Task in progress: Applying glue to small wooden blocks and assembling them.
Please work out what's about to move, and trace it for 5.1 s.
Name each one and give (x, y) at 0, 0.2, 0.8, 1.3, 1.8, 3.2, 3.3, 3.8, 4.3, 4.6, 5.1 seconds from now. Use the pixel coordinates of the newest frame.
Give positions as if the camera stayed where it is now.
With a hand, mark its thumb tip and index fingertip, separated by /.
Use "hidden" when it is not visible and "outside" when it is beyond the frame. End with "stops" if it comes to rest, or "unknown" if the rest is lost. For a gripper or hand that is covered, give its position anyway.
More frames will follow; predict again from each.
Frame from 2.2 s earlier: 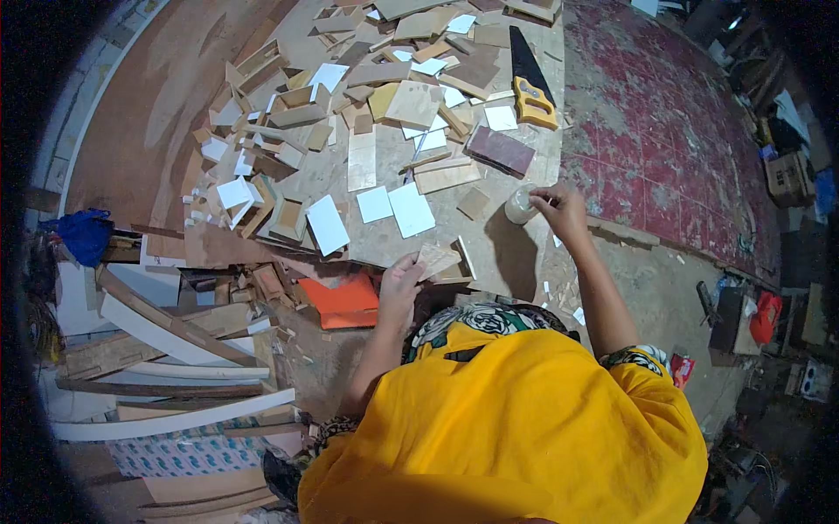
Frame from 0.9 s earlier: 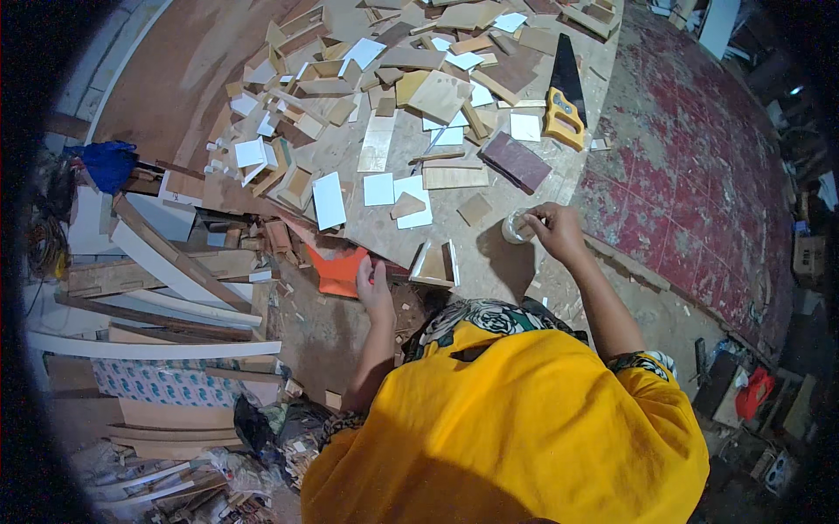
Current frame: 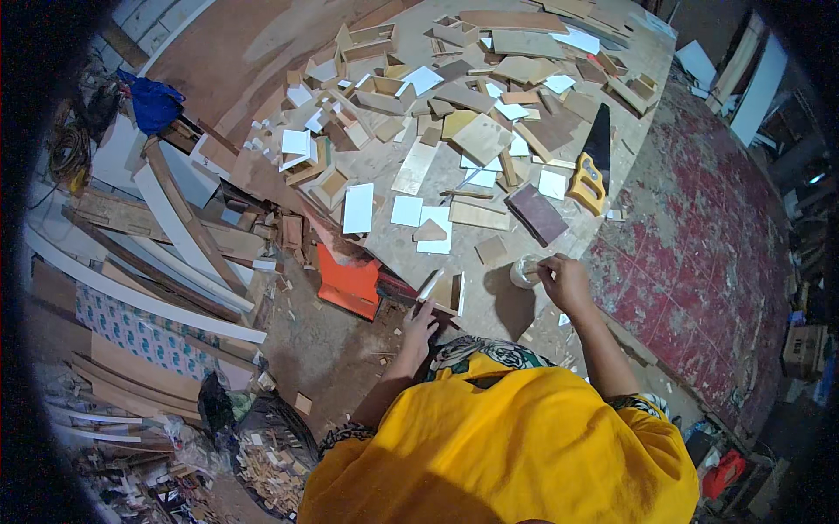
open wooden box assembly: (443, 292) (443, 292) (443, 292) (443, 292) (429, 297) (470, 302) (472, 304) (480, 307) (484, 301) (483, 299) (478, 288)
left hand: (431, 302)/(424, 302) (431, 303)/(423, 303) (429, 307)/(422, 304) (423, 308)/(422, 304) (415, 309)/(419, 303) (422, 286)/(443, 271) (427, 288)/(448, 271) (432, 290)/(456, 273) (440, 283)/(457, 269) (433, 283)/(461, 267) (428, 275)/(452, 256)
right hand: (542, 270)/(543, 266) (540, 271)/(543, 267) (544, 267)/(547, 266) (548, 264)/(552, 264) (547, 266)/(549, 266) (588, 261)/(577, 256) (586, 260)/(573, 255) (588, 265)/(575, 259) (584, 273)/(575, 263) (575, 275)/(568, 267) (577, 281)/(567, 270)

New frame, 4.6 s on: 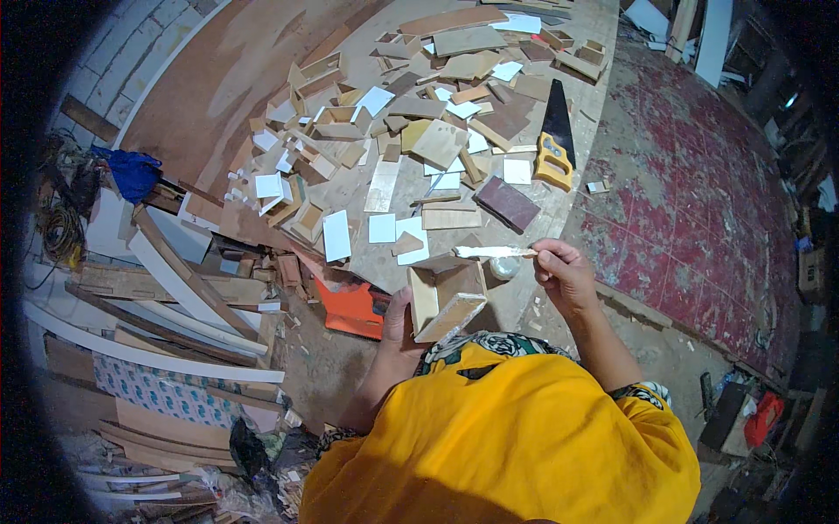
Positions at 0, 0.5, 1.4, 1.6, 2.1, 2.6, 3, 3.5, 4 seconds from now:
open wooden box assembly: (446, 296) (437, 288) (436, 286) (435, 287) (435, 288) (430, 287) stops
wooden glue stick: (497, 252) (504, 258) (501, 255) (500, 259) (501, 273) (502, 262) (528, 248) (522, 250) (515, 253)
right hand: (542, 254)/(535, 248) (547, 259)/(536, 251) (542, 265)/(537, 255) (541, 271)/(536, 262) (541, 269)/(530, 265) (539, 261)/(531, 256) (560, 241)/(559, 238) (518, 262)/(521, 262) (537, 250)/(538, 248)

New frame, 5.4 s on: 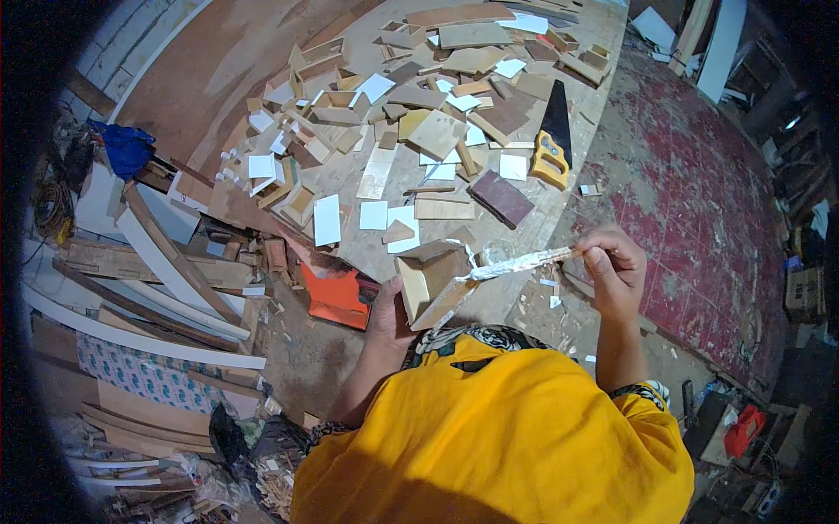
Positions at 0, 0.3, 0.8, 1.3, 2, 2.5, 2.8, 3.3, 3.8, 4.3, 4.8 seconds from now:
open wooden box assembly: (435, 282) (435, 279) (427, 273) (422, 272) (429, 279) (436, 287) (442, 291) (440, 290) (425, 285) (412, 280) (411, 283)
wooden glue stick: (524, 262) (521, 265) (508, 267) (505, 263) (503, 246) (500, 242) (491, 248) (499, 250) (515, 248) stops
left hand: (397, 279)/(424, 257) (397, 277)/(426, 254) (390, 273)/(416, 251) (381, 270)/(410, 245) (386, 275)/(416, 252) (393, 279)/(422, 255) (397, 281)/(429, 258) (397, 280)/(429, 257) unknown
right hand: (590, 249)/(581, 245) (583, 267)/(578, 260) (568, 284)/(566, 277) (561, 280)/(559, 269) (551, 264)/(550, 254) (549, 262)/(548, 252) (540, 267)/(540, 256) (546, 271)/(546, 261) (565, 259)/(563, 250) (537, 253)/(537, 248) (523, 250)/(522, 245)

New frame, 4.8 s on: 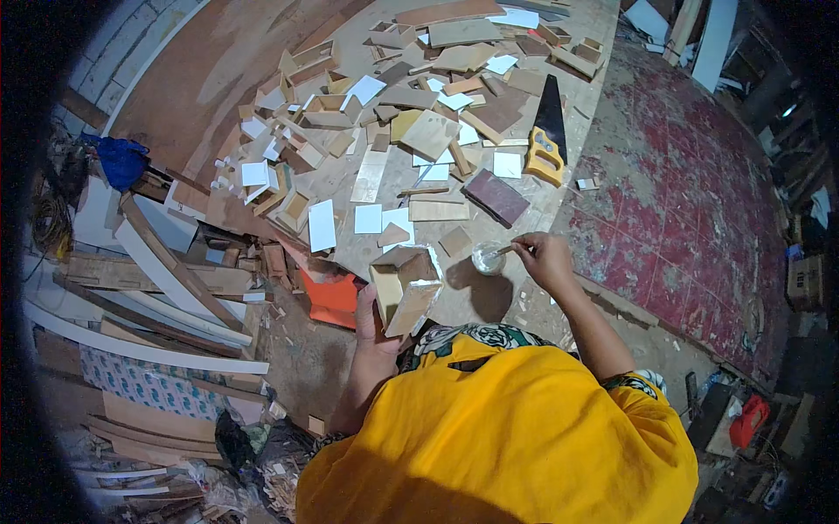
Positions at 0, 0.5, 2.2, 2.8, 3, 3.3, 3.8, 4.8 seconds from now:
open wooden box assembly: (405, 288) (408, 286) (441, 289) stops
wooden glue stick: (503, 249) (492, 261) (502, 236) (513, 241) (513, 242) (519, 248) (523, 265) (525, 282)
left hand: (367, 288)/(390, 267) (370, 286)/(395, 263) (400, 281)/(425, 262) (394, 280)/(420, 261) (394, 280)/(420, 262) (393, 281)/(418, 262) (394, 283)/(420, 264) (400, 286)/(422, 267)
right hand: (518, 250)/(517, 245) (505, 258)/(503, 255) (558, 220)/(548, 226) (567, 222)/(560, 241) (569, 221)/(563, 243) (570, 225)/(567, 248) (576, 237)/(575, 261) (575, 264)/(578, 266)

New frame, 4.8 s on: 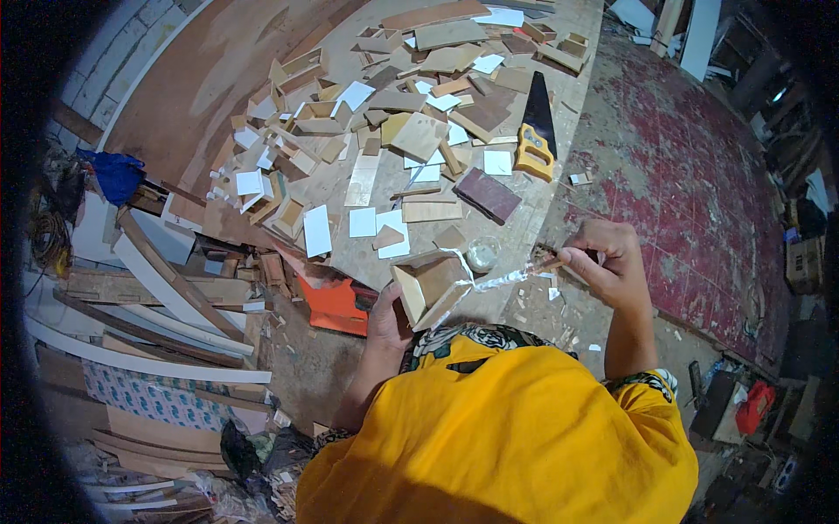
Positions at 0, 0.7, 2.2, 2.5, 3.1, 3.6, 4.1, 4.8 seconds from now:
open wooden box assembly: (431, 288) (376, 284) (427, 307) (429, 306) (429, 306) (428, 302) (377, 308) (397, 307)
wooden glue stick: (518, 275) (495, 250) hidden hidden hidden hidden hidden hidden
small tapered plywood piece: (388, 237) (388, 237) (388, 237) (388, 237) (388, 237) (388, 237) (388, 237) (399, 256)
left hand: (396, 286)/(417, 267) (348, 294)/(361, 274) (420, 306)/(416, 290) (424, 304)/(420, 288) (423, 305)/(418, 288) (405, 306)/(406, 292) (352, 319)/(360, 306) (378, 319)/(384, 310)
right hand: (566, 255)/(570, 256) (503, 252)/(503, 244) (440, 292)/(429, 282) (443, 291)/(432, 280) (441, 292)/(431, 282) (442, 256)/(437, 243) (418, 238)/(415, 233) (407, 252)/(411, 243)

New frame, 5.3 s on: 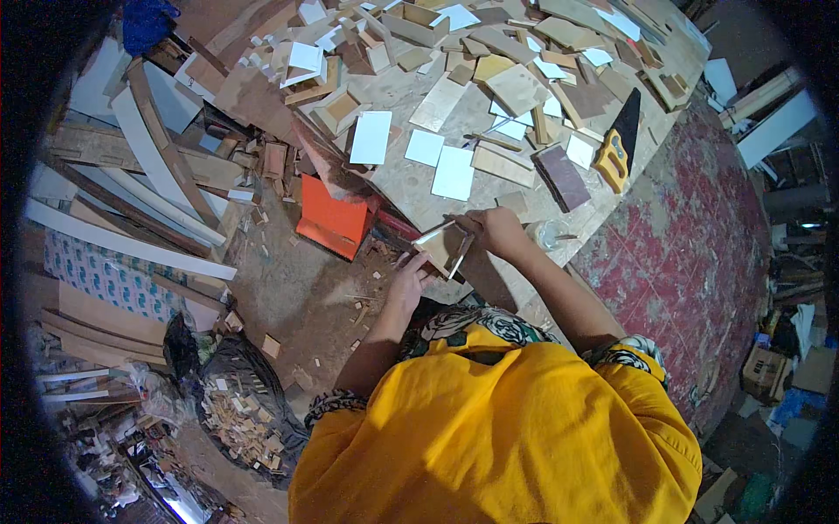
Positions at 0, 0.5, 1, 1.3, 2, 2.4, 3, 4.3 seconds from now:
open wooden box assembly: (443, 248) (443, 248) (443, 248) (443, 248) (441, 249) (442, 250) (443, 250) (460, 247)
left hand: (422, 254)/(424, 249) (426, 255)/(418, 249) (425, 255)/(420, 248) (422, 254)/(425, 249) (404, 244)/(427, 246) (404, 244)/(429, 245) (410, 246)/(428, 244) (441, 270)/(445, 263)
right hand: (466, 224)/(469, 221) (467, 230)/(467, 226) (467, 231)/(463, 222) (469, 232)/(463, 223) (472, 225)/(465, 221) (469, 228)/(463, 222) (466, 227)/(464, 220) (491, 285)/(503, 234)

